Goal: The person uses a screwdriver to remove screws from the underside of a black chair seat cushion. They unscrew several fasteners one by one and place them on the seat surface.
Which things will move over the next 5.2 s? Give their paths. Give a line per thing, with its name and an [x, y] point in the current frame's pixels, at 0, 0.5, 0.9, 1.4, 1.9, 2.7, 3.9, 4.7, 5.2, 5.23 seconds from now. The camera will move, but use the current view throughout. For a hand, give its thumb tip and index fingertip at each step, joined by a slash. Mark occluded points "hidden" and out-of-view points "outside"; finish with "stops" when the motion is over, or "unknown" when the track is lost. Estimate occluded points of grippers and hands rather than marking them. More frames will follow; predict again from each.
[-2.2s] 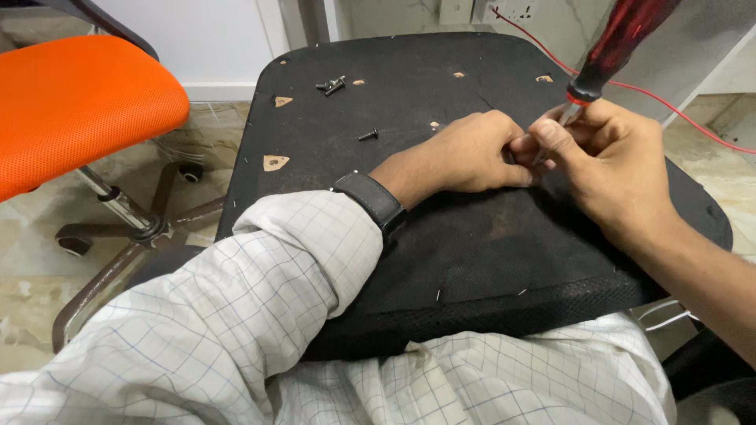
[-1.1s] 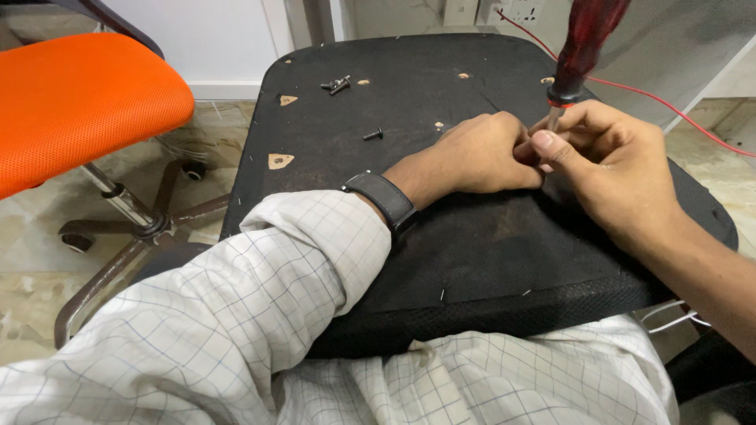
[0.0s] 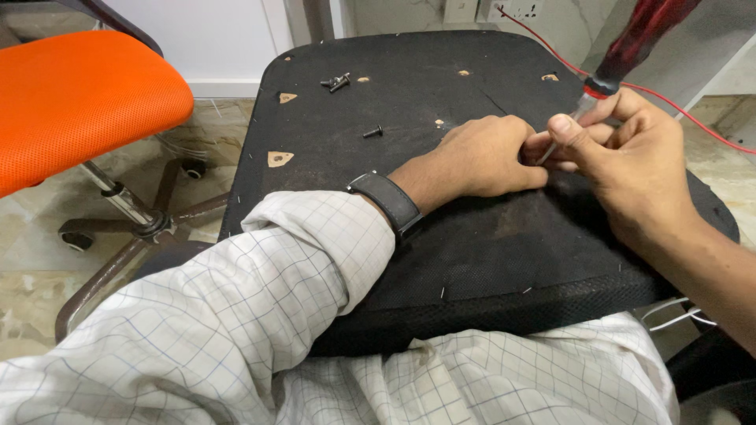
red and black screwdriver: [613, 67] [601, 70] [602, 70] [604, 63] [605, 67] [594, 60] [606, 69] [580, 63] stops
left hand: [540, 180]/[528, 159] [543, 175]/[521, 150] [543, 177]/[525, 154] [542, 177]/[517, 152] [541, 179]/[513, 160] stops
right hand: [560, 119]/[579, 121] [558, 125]/[559, 133] [554, 125]/[565, 132] [562, 124]/[572, 126] [566, 124]/[558, 128] [561, 123]/[565, 121] [563, 126]/[548, 126] [555, 124]/[540, 131] [563, 114]/[545, 129] [561, 115]/[546, 129]

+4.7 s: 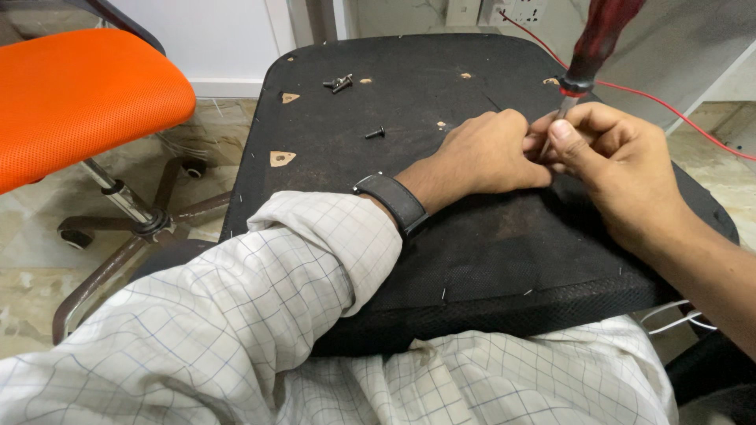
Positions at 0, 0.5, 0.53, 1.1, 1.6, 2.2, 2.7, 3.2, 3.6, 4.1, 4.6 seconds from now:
red and black screwdriver: [584, 67] [586, 65] [586, 65] [600, 71] [594, 66] [604, 70] [602, 76] [596, 66] [603, 75] [596, 73] [598, 65]
right hand: [558, 127]/[542, 134] [566, 117]/[547, 132] [563, 118]/[548, 132] [557, 130]/[550, 138] [553, 126]/[546, 138] [562, 127]/[561, 136] [555, 131]/[566, 134] [561, 127]/[555, 124] [563, 131]/[555, 135] [557, 131]/[563, 137] [561, 129]/[564, 130]

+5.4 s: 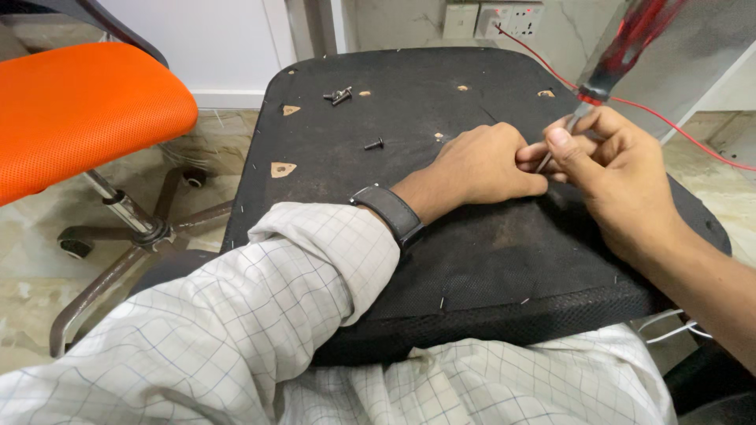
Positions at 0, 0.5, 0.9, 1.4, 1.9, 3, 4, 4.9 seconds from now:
red and black screwdriver: [605, 77] [610, 79] [614, 78] [594, 92] [553, 92] [589, 81] [578, 80] [592, 84]
right hand: [559, 132]/[552, 140] [556, 139]/[544, 137] [555, 136]/[542, 133] [550, 147]/[553, 143] [541, 149]/[532, 146] [556, 137]/[536, 140] [541, 149]/[545, 149] [548, 147]/[553, 152]

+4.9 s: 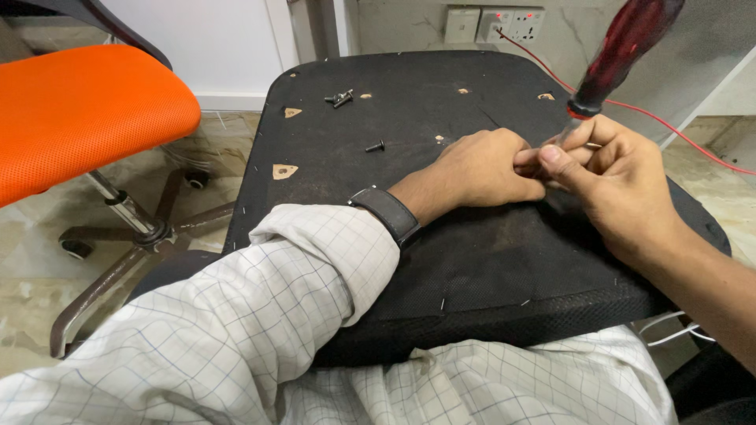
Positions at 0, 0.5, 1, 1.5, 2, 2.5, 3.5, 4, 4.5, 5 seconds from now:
red and black screwdriver: [594, 87] [582, 79] [597, 84] [594, 86] [573, 80] [576, 85] [593, 85] [592, 80] [635, 91] [669, 87]
right hand: [551, 151]/[556, 155] [550, 145]/[544, 139] [564, 142]/[547, 144] [551, 147]/[557, 153] [554, 140]/[532, 152] [544, 153]/[559, 153] [556, 144]/[542, 153] [563, 134]/[544, 144] [576, 130]/[577, 129] [613, 114]/[613, 110]

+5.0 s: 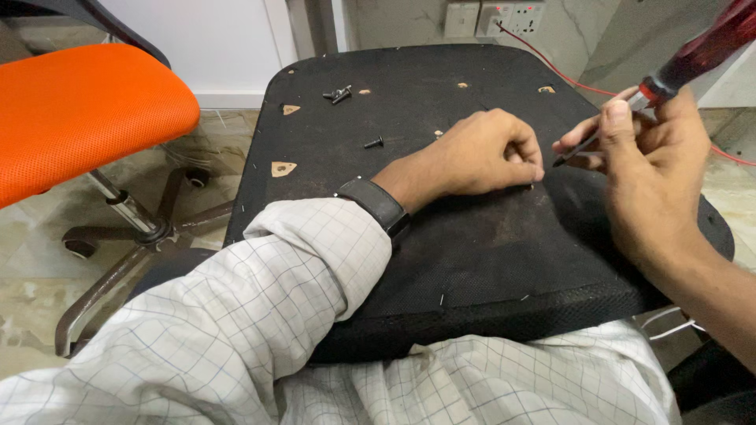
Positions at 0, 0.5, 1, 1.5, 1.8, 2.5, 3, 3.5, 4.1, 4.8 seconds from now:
red and black screwdriver: [673, 74] [689, 77] [660, 97] [618, 115] [653, 114] [668, 122] [679, 108] [626, 158] [602, 168] [594, 173]
black chair seat cushion: [451, 201] [451, 201] [451, 201] [451, 201] [451, 201] [451, 201] [451, 201] [458, 181] [458, 175] [475, 169]
small black screw: [535, 175] [457, 91] [449, 97] [442, 102] stops
left hand: [536, 175]/[531, 168] [468, 95]/[461, 97] [436, 105]/[448, 96] [491, 135]/[490, 130] [530, 194]/[532, 166] [535, 182]/[532, 157] [528, 191]/[517, 171] [417, 263]/[400, 225] [336, 235]/[329, 241] [343, 211]/[334, 225]
right hand: [615, 102]/[616, 99] [633, 93]/[635, 94] [588, 110]/[587, 108] [555, 124]/[538, 165] [592, 105]/[552, 162] [608, 97]/[572, 135] [623, 94]/[615, 118] [586, 137]/[590, 143] [570, 136]/[578, 143] [599, 178]/[612, 156]

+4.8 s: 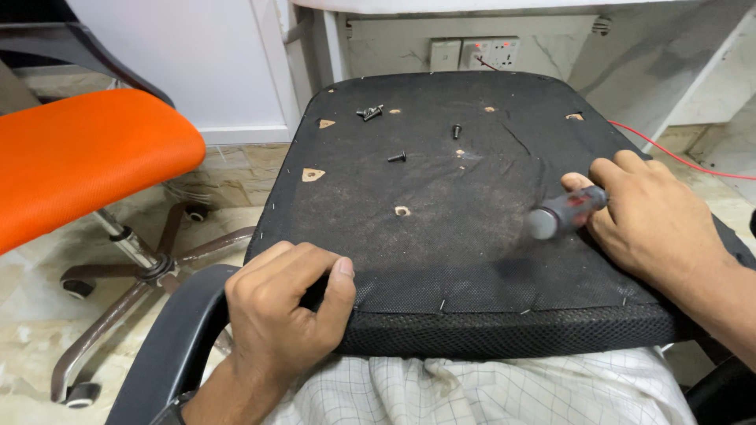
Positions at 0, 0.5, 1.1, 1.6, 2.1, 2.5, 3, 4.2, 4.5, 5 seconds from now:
red and black screwdriver: [584, 202] [542, 219] [588, 177] [570, 171] [502, 223] [405, 260] [417, 265] [499, 130] [518, 117] [521, 137]
black chair seat cushion: [470, 205] [483, 189] [464, 189] [461, 194] [432, 203] [425, 210] [424, 212] [423, 221] stops
left hand: [345, 258]/[338, 272] [329, 182]/[317, 196] [393, 245]/[381, 238] [394, 229]/[385, 235] [284, 172]/[285, 174] [258, 141]/[267, 144] [280, 159]/[282, 160] [468, 271]/[468, 262] [473, 272]/[457, 263] [472, 271]/[458, 259]
right hand: [590, 207]/[600, 185] [543, 202]/[570, 200] [621, 165]/[628, 165] [601, 172]/[617, 176] [552, 231]/[569, 230] [455, 262]/[469, 258] [448, 249]/[468, 251] [505, 162]/[522, 198] [521, 160]/[513, 201] [484, 195]/[486, 210]

